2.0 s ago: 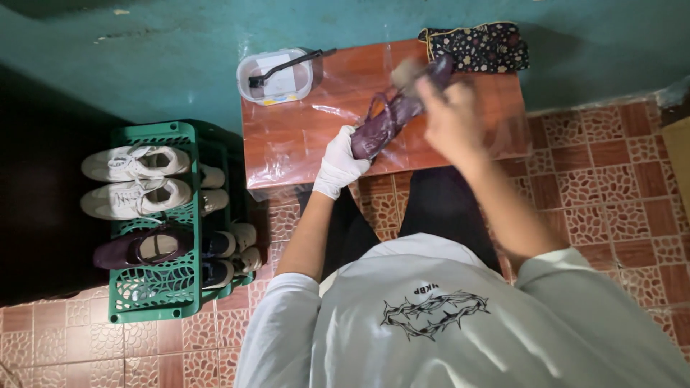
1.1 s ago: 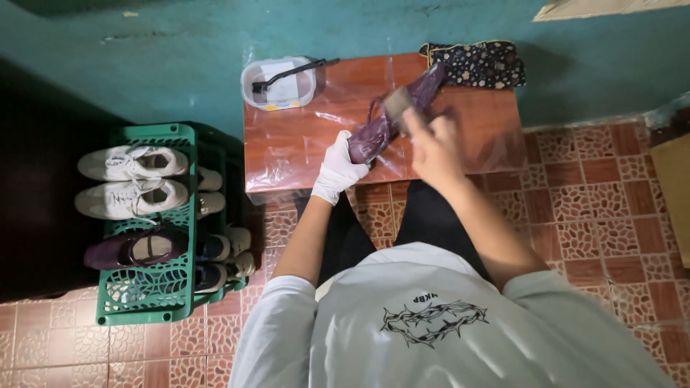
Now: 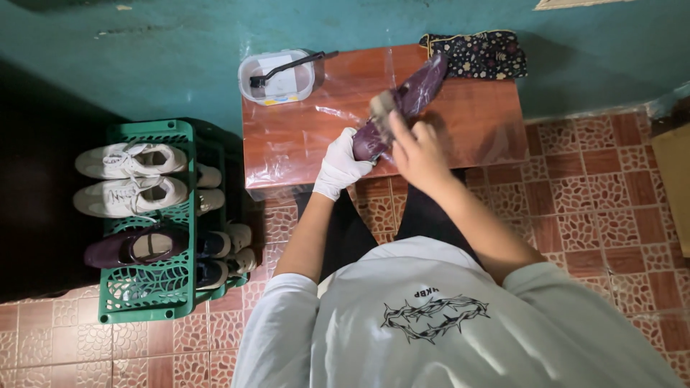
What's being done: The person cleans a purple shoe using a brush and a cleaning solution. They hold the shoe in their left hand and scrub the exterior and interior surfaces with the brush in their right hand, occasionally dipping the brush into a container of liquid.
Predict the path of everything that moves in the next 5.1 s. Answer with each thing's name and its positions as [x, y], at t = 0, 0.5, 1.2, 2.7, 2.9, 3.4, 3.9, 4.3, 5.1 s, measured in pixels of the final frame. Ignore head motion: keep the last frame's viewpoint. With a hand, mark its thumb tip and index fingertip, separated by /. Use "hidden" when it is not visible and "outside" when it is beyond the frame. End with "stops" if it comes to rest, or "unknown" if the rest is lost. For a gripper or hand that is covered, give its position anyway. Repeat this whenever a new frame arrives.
purple strap shoe: [403, 105] [399, 103] [394, 100] stops
wooden shoe brush: [385, 112] [370, 140] [382, 115] [384, 115] [367, 140] [372, 123] [377, 118] [381, 115] [376, 119]
left hand: [372, 166]/[361, 141] [370, 163]/[357, 141] [378, 161]/[355, 133] stops
right hand: [395, 141]/[389, 117] [383, 167]/[370, 147] [394, 143]/[387, 120] [395, 141]/[392, 115] [383, 156]/[369, 139] [383, 151]/[374, 127] [392, 143]/[382, 117] [395, 143]/[386, 113] [400, 144]/[386, 119]

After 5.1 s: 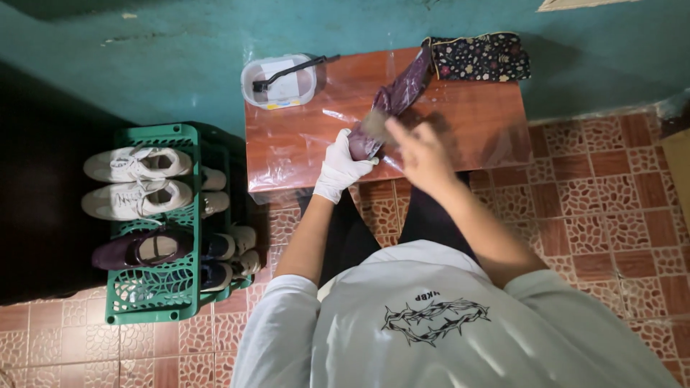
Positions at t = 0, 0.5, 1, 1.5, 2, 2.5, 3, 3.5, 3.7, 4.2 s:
wooden shoe brush: [377, 124] [375, 136] [377, 132] [386, 130] [382, 132] [384, 133] [387, 133] [393, 137] [387, 145] [447, 117]
left hand: [376, 164]/[355, 136] [375, 163]/[354, 137] [377, 163]/[355, 137] [377, 164]/[355, 136] [377, 165]/[358, 141] [377, 164]/[358, 142] [377, 166]/[358, 142] [376, 166]/[358, 144] [378, 164]/[358, 142] [379, 166]/[370, 146]
right hand: [402, 148]/[387, 124] [394, 155]/[380, 133] [396, 155]/[384, 129] [401, 146]/[388, 123] [376, 144]/[387, 124] [378, 149]/[391, 126] [377, 145]/[391, 124] [382, 152]/[397, 127] [376, 172]/[394, 138] [448, 125]/[457, 101]

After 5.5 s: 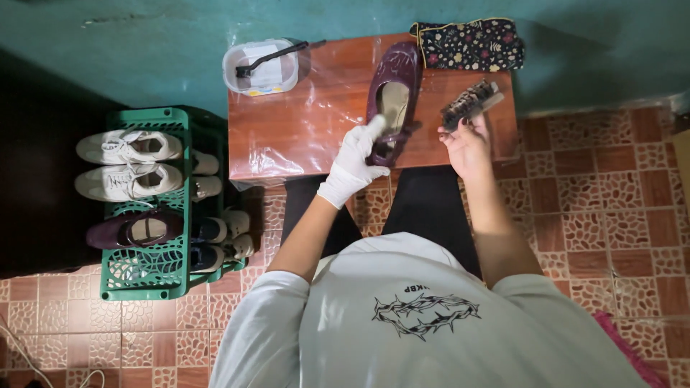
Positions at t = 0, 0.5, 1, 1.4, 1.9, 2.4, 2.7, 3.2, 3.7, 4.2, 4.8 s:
purple strap shoe: [394, 102] [382, 116] [374, 117] [367, 113] [378, 116] [383, 114] [372, 119] [372, 118] [375, 117] [375, 116] [376, 97]
wooden shoe brush: [471, 103] [445, 91] [387, 118] [380, 109] [389, 116] [313, 45] [270, 58] [268, 67] [272, 62] [267, 55] [289, 56]
left hand: [387, 178]/[380, 116] [399, 192]/[401, 151] [390, 197]/[393, 157] [389, 193]/[390, 158] [395, 186]/[395, 149] [401, 183]/[397, 149] [400, 182]/[397, 145] [404, 184]/[404, 143] [401, 183]/[402, 145] [403, 183]/[403, 145] [397, 179]/[402, 148]
right hand: [461, 114]/[463, 105] [445, 105]/[448, 92] [389, 120]/[393, 105] [376, 126]/[372, 109] [385, 115]/[386, 108] [338, 47]/[321, 27] [289, 53]/[275, 44] [288, 63]/[274, 56] [292, 58]/[279, 50] [291, 53]/[276, 45] [314, 59]/[297, 46]

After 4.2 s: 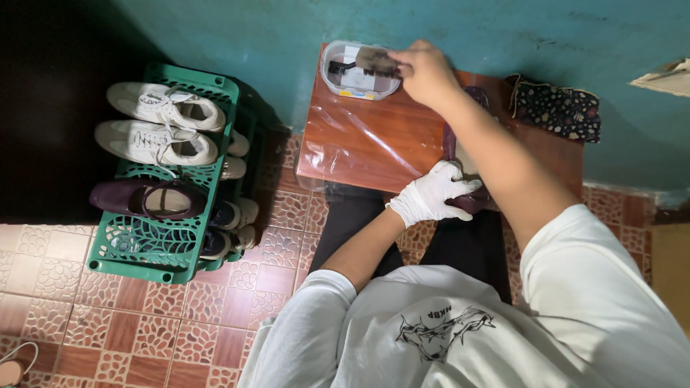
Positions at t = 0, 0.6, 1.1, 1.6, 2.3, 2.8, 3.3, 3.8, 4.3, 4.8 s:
purple strap shoe: [457, 149] [468, 132] [476, 153] [476, 156] [476, 156] [464, 149] [472, 147] [462, 145] stops
wooden shoe brush: [377, 61] [394, 68] [491, 129] [473, 155] [474, 144] [468, 148] [472, 150] [471, 152] [474, 145] [473, 142]
left hand: [468, 219]/[478, 183] [467, 215]/[479, 187] [472, 221]/[482, 183] [471, 229]/[476, 195] [475, 229]/[464, 203] [465, 222]/[455, 202] [482, 225]/[469, 199] [480, 212]/[468, 192] [481, 213]/[470, 197] [478, 216]/[470, 199]
right hand: [405, 67]/[390, 54] [417, 78]/[407, 61] [506, 150]/[511, 133] [478, 168]/[480, 156] [474, 151]/[480, 131] [466, 152]/[468, 140] [464, 160]/[472, 141] [468, 171]/[470, 143] [469, 163]/[457, 149] [471, 160]/[463, 145]

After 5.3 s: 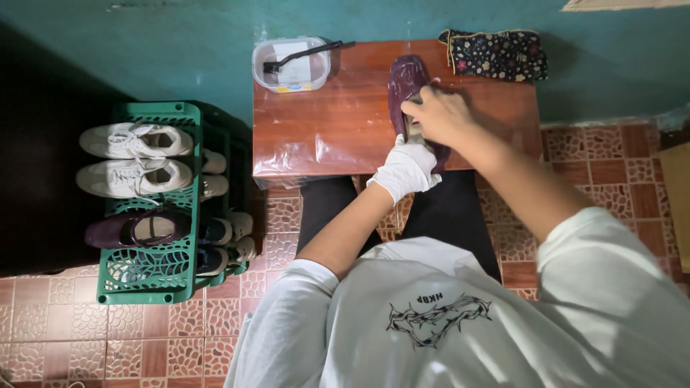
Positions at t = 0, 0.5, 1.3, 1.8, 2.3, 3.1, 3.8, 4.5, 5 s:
right hand: [417, 122]/[406, 113] [420, 129]/[402, 114] [417, 136]/[397, 115] [410, 123]/[397, 111] [422, 128]/[407, 115] [425, 129]/[408, 126] [428, 133]/[410, 127] [421, 122]/[405, 115] [428, 123]/[409, 116]

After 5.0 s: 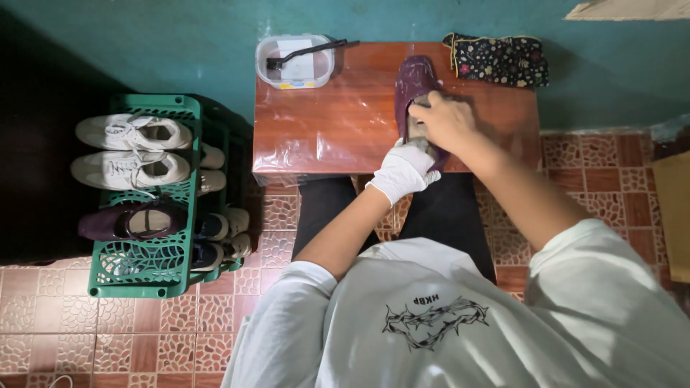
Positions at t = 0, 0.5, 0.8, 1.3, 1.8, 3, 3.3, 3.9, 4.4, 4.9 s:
left hand: [437, 173]/[428, 166] [437, 174]/[429, 165] [437, 169]/[428, 166] [436, 171]/[427, 166] [439, 168]/[432, 163] [439, 172]/[432, 151] [440, 180]/[435, 155] [435, 164]/[433, 154] [433, 160]/[434, 157] [431, 164]/[433, 160]
right hand: [429, 125]/[410, 117] [421, 125]/[407, 119] [435, 142]/[416, 142] [433, 135]/[416, 129] [427, 129]/[419, 121] [439, 130]/[426, 123] [435, 118]/[422, 113] [427, 118]/[415, 113] stops

